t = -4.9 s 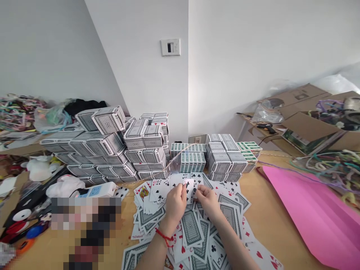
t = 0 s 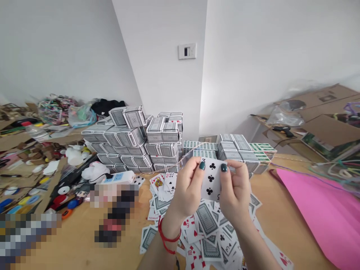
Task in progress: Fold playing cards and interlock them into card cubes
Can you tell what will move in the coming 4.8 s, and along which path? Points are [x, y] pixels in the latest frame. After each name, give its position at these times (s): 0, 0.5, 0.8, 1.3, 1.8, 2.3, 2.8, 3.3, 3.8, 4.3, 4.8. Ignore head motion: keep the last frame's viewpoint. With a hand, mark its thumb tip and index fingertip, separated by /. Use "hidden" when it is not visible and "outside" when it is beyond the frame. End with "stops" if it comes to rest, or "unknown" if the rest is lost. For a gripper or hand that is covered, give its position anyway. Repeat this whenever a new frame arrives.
pair of playing cards with three of clubs: [211, 179] [212, 181] [214, 179] [208, 175] [208, 173] [212, 175] [211, 176] [207, 173] [206, 173] [208, 177] [207, 188]
left hand: [204, 166]/[209, 171] [204, 166]/[212, 167] [205, 165]/[212, 163] [200, 163]/[202, 168] [200, 164]/[202, 171] [202, 166]/[210, 167] [200, 166]/[206, 162] [200, 163]/[204, 160] [199, 162]/[202, 159] [197, 167]/[201, 164] [195, 173]/[200, 178]
right hand: [224, 167]/[223, 169] [223, 170]/[215, 163] [224, 168]/[216, 159] [216, 163]/[212, 166] [215, 163]/[215, 169] [220, 164]/[216, 163] [216, 164]/[216, 164] [217, 163]/[212, 163] [217, 163]/[210, 160] [216, 166]/[212, 161] [217, 163]/[209, 172]

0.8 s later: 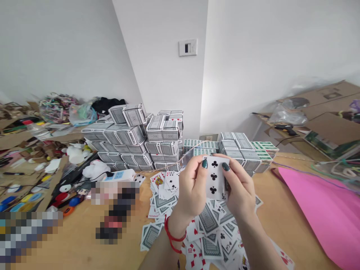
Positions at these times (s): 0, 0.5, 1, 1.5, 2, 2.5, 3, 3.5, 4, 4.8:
pair of playing cards with three of clubs: [214, 178] [208, 173] [209, 172] [213, 173] [212, 175] [208, 171] [206, 172] [209, 176] [208, 187] [208, 174]
left hand: [205, 164]/[212, 161] [201, 161]/[203, 166] [201, 162]/[202, 169] [203, 165]/[210, 165] [201, 164]/[207, 161] [200, 161]/[205, 158] [200, 160]/[202, 157] [198, 165]/[202, 162] [196, 171]/[201, 177] [213, 165]/[205, 168]
right hand: [225, 166]/[217, 158] [217, 162]/[213, 164] [216, 162]/[216, 167] [221, 162]/[217, 162] [217, 162]/[216, 162] [218, 161]/[213, 161] [217, 162]/[211, 158] [216, 164]/[212, 160] [218, 161]/[210, 170] [218, 168]/[214, 175]

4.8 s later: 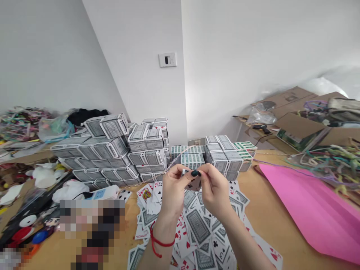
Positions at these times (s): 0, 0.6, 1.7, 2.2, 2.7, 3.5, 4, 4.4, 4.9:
pair of playing cards with three of clubs: [193, 181] [190, 182] [192, 165] [192, 175] [191, 181] [188, 182] [191, 182] [192, 183] [190, 186]
left hand: [196, 171]/[190, 175] [188, 170]/[189, 172] [184, 167]/[183, 170] [188, 177]/[190, 174] [187, 179]/[189, 178] [184, 176]/[186, 180] [187, 180]/[189, 181] [187, 182]/[190, 181] [184, 181]/[188, 183]
right hand: [202, 173]/[198, 181] [197, 168]/[198, 177] [202, 162]/[198, 168] [197, 173]/[195, 174] [197, 177]/[195, 178] [194, 178]/[194, 180] [196, 178]/[196, 178] [198, 179]/[197, 179] [195, 180]/[194, 182]

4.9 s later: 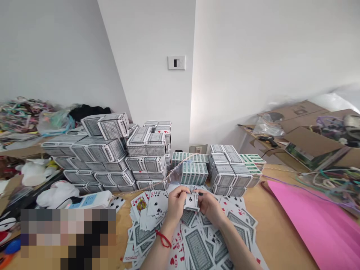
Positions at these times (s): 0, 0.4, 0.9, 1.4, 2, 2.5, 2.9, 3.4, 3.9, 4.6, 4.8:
pair of playing cards with three of clubs: [192, 201] [193, 196] [193, 198] [193, 194] [195, 195] [198, 195] [196, 194] [196, 192] stops
left hand: [185, 194]/[190, 196] [193, 197]/[195, 188] [193, 191]/[191, 194] [188, 190]/[189, 196] [190, 190]/[193, 186] [190, 191]/[194, 187] [189, 191]/[192, 186] [186, 188]/[186, 186] [195, 202]/[195, 204] [193, 199]/[195, 183] [192, 199]/[194, 183]
right hand: [198, 195]/[196, 197] [198, 192]/[196, 193] [197, 191]/[196, 195] [192, 195]/[192, 192] [200, 188]/[195, 186] [203, 186]/[201, 189] [202, 186]/[194, 190] [202, 185]/[193, 192] [199, 188]/[198, 195] [201, 186]/[199, 183] [199, 187]/[199, 182]

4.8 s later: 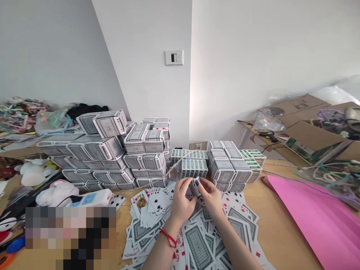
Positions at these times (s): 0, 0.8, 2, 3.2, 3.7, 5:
pair of playing cards with three of clubs: [194, 187] [194, 188] [198, 190] [202, 190] [200, 186] [198, 187]
left hand: [192, 196]/[194, 179] [192, 196]/[195, 178] [195, 198]/[197, 179] [200, 199]/[200, 180] [192, 185]/[196, 188] [200, 197]/[195, 180]
right hand: [198, 184]/[199, 179] [197, 185]/[197, 179] [199, 185]/[195, 180] [200, 189]/[197, 183] [198, 193]/[200, 174] [202, 185]/[198, 175]

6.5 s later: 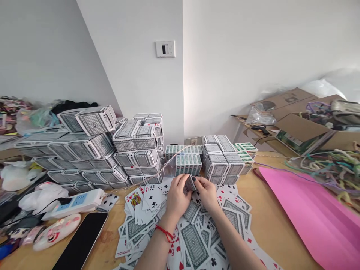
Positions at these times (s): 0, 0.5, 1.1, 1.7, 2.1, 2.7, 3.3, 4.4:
pair of playing cards with three of clubs: [191, 184] [187, 181] [187, 184] [187, 187] [188, 183] [182, 187] [190, 177] hidden
gray-backed playing card: hidden hidden hidden hidden hidden hidden [173, 263] [200, 220]
left hand: [187, 191]/[190, 175] [183, 188]/[185, 173] [188, 189]/[187, 173] [181, 182]/[180, 194] [185, 178]/[186, 192] [182, 182]/[175, 191] [186, 175]/[180, 188] [157, 198]/[152, 210]
right hand: [194, 179]/[190, 178] [189, 188]/[186, 175] [190, 183]/[189, 185] [189, 185]/[191, 191] [194, 180]/[195, 190] outside/[149, 264] [177, 244]/[180, 242] [207, 208]/[205, 208]

